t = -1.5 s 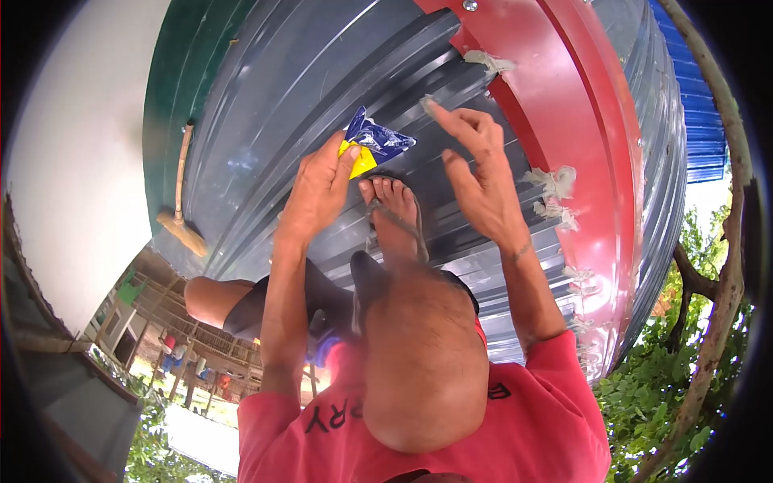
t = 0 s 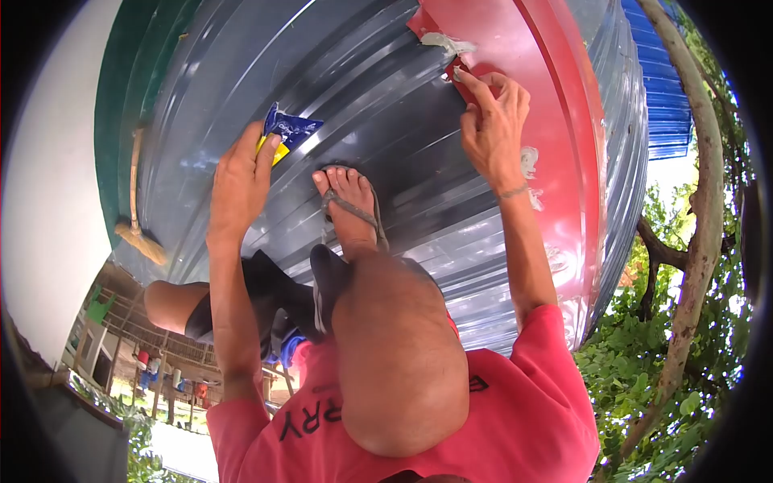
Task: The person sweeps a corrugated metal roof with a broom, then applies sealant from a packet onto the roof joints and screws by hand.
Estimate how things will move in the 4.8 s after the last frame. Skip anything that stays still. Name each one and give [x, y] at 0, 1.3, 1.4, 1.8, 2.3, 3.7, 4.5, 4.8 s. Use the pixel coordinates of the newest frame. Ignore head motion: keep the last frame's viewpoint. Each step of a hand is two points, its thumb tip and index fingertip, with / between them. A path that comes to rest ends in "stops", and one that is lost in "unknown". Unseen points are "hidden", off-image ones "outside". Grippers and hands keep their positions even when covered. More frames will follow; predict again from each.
blue and yellow sealant packet: [285, 132] [298, 136] [298, 138] [291, 145] [285, 147] [245, 156] stops
left hand: [275, 137]/[267, 133] [291, 139]/[282, 135] [290, 140]/[285, 136] [284, 148]/[277, 144] [277, 151]/[273, 146] [236, 163]/[233, 160] [239, 155]/[239, 153] [235, 158]/[232, 159]
right hand: [476, 110]/[464, 75] [449, 104]/[452, 69] [447, 109]/[449, 73] [449, 105]/[449, 68] [450, 115]/[445, 75] [608, 54]/[636, 20] [481, 4]/outside [465, 26]/outside

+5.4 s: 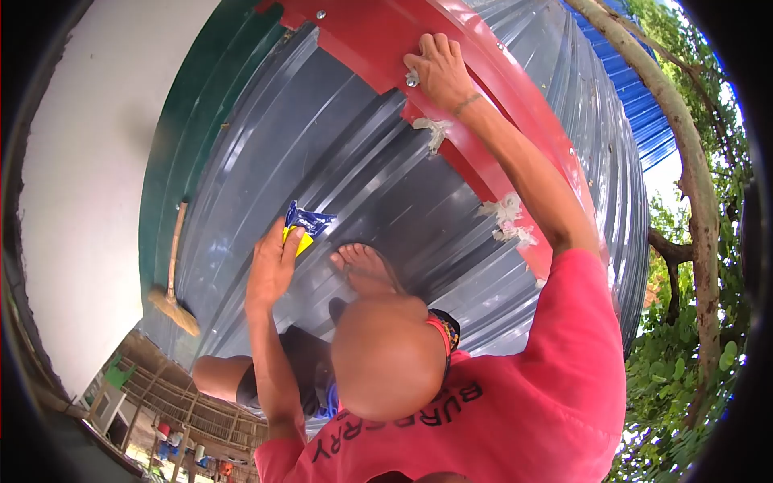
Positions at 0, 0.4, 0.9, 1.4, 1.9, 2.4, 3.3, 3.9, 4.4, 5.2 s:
blue and yellow sealant packet: [304, 226] [309, 223] [302, 233] [307, 233] [309, 240] [311, 239] [306, 242] [302, 243] [306, 231] [320, 216]
left hand: [298, 227]/[293, 230] [302, 224]/[297, 222] [296, 235]/[292, 232] [301, 235]/[295, 236] [303, 243]/[298, 238] [305, 241]/[299, 242] [301, 245]/[296, 244] [296, 245]/[291, 248] [299, 232]/[294, 227] [310, 218]/[308, 212]
right hand: [420, 71]/[412, 68] [441, 102]/[426, 82] [425, 73]/[416, 70] [429, 112]/[430, 100] [438, 95]/[420, 80] [413, 98]/[412, 86] [430, 86]/[414, 74] [442, 95]/[423, 80] [484, 84]/[466, 42] [342, 205]/[319, 196]

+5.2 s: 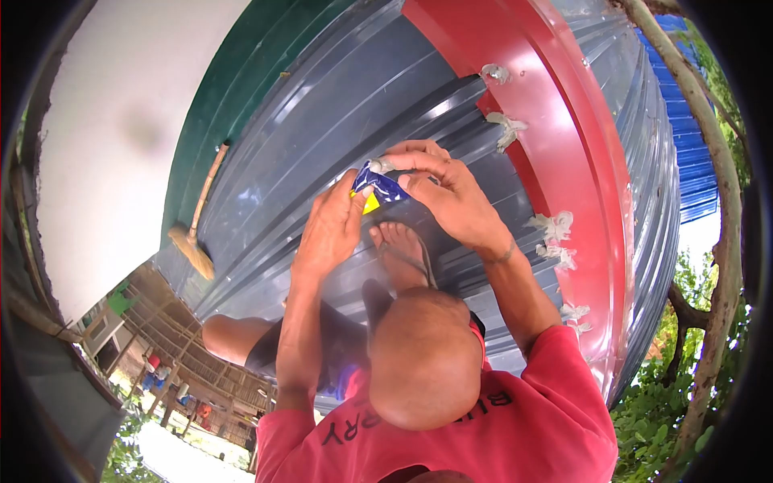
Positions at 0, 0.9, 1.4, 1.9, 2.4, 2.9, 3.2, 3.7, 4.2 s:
blue and yellow sealant packet: [377, 188] [364, 187] [357, 208] [355, 210] [350, 212] [350, 208] [356, 203] [354, 209] [351, 210]
left hand: [366, 188]/[364, 181] [356, 185]/[346, 180] [350, 206]/[344, 200] [350, 206]/[341, 205] [343, 210]/[335, 201] [345, 206]/[337, 204] [349, 199]/[340, 196] [349, 205]/[341, 203] [347, 208]/[337, 199]
right hand: [407, 183]/[383, 168] [509, 128]/[493, 95] [517, 81]/[494, 57] [506, 108]/[507, 72] [498, 97]/[489, 67] [513, 102]/[505, 71] [509, 89]/[493, 61] [507, 110]/[507, 75] [500, 102]/[492, 72]

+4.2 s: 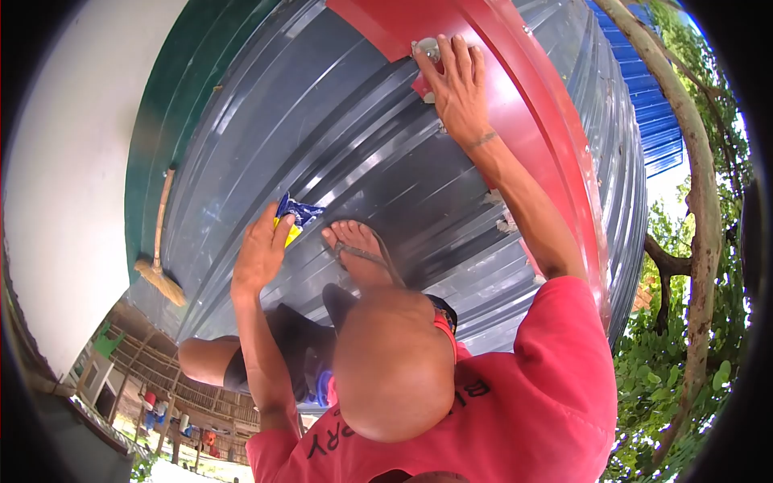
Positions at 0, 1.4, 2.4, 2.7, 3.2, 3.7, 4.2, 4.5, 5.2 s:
blue and yellow sealant packet: [295, 216] [296, 219] [295, 221] [298, 223] [296, 223] [300, 220] [295, 222] [299, 220] [306, 180]
left hand: [289, 215]/[280, 208] [290, 218]/[282, 211] [289, 218]/[281, 212] [292, 222]/[284, 215] [289, 220]/[281, 212] [293, 219]/[286, 211] [286, 221]/[281, 217] [291, 218]/[286, 215] [294, 182]/[292, 177]
right hand: [436, 80]/[423, 50] [456, 71]/[439, 45] [448, 89]/[434, 58] [443, 88]/[428, 55] [459, 91]/[445, 56] [443, 77]/[427, 48] [454, 83]/[440, 49] [452, 76]/[440, 43] [376, 155]/[352, 126]

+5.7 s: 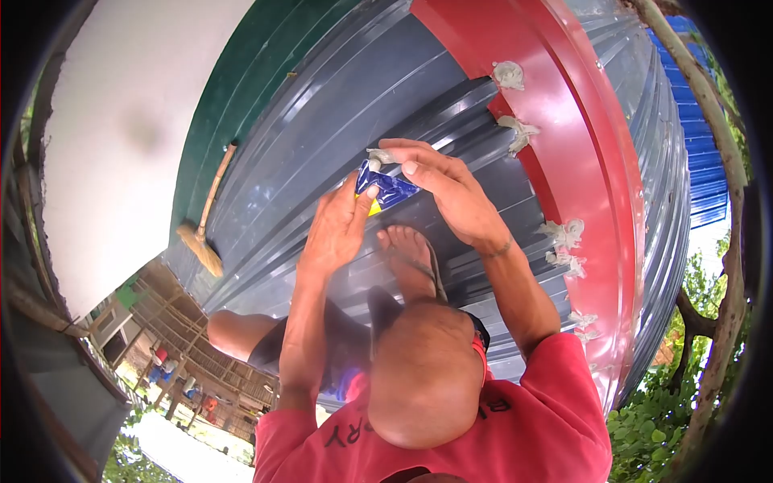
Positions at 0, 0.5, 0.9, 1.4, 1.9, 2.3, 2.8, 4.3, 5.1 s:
blue and yellow sealant packet: [384, 190] [387, 191] [357, 177] [345, 207] [351, 206] [347, 216] stops
left hand: [373, 186]/[370, 184] [379, 184]/[369, 181] [349, 176]/[338, 177] [337, 208]/[328, 205] [346, 209]/[336, 204] [341, 218]/[330, 210] stops
right hand: [408, 165]/[381, 161] [407, 158]/[383, 161] [472, 99]/[449, 89] outside outside outside outside outside [439, 4]/outside

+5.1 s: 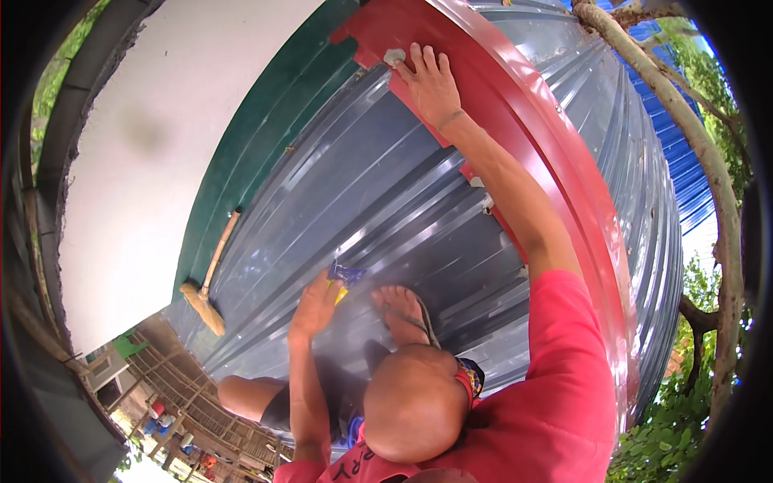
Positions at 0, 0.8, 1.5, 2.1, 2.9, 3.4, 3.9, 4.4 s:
blue and yellow sealant packet: [344, 279] [358, 256] [393, 246] [390, 253] [351, 267] [353, 269] [350, 270] [351, 276]
left hand: [338, 281]/[330, 277] [350, 262]/[343, 245] [383, 241]/[382, 235] [381, 246]/[376, 242] [345, 267]/[340, 265] [348, 271]/[341, 269] stops
right hand: [412, 80]/[402, 57] [399, 248]/[389, 204] [425, 249]/[408, 226] [413, 235]/[391, 233] [475, 195]/[471, 162] [463, 198]/[461, 170] [479, 192]/[466, 166] [481, 171]/[462, 146]

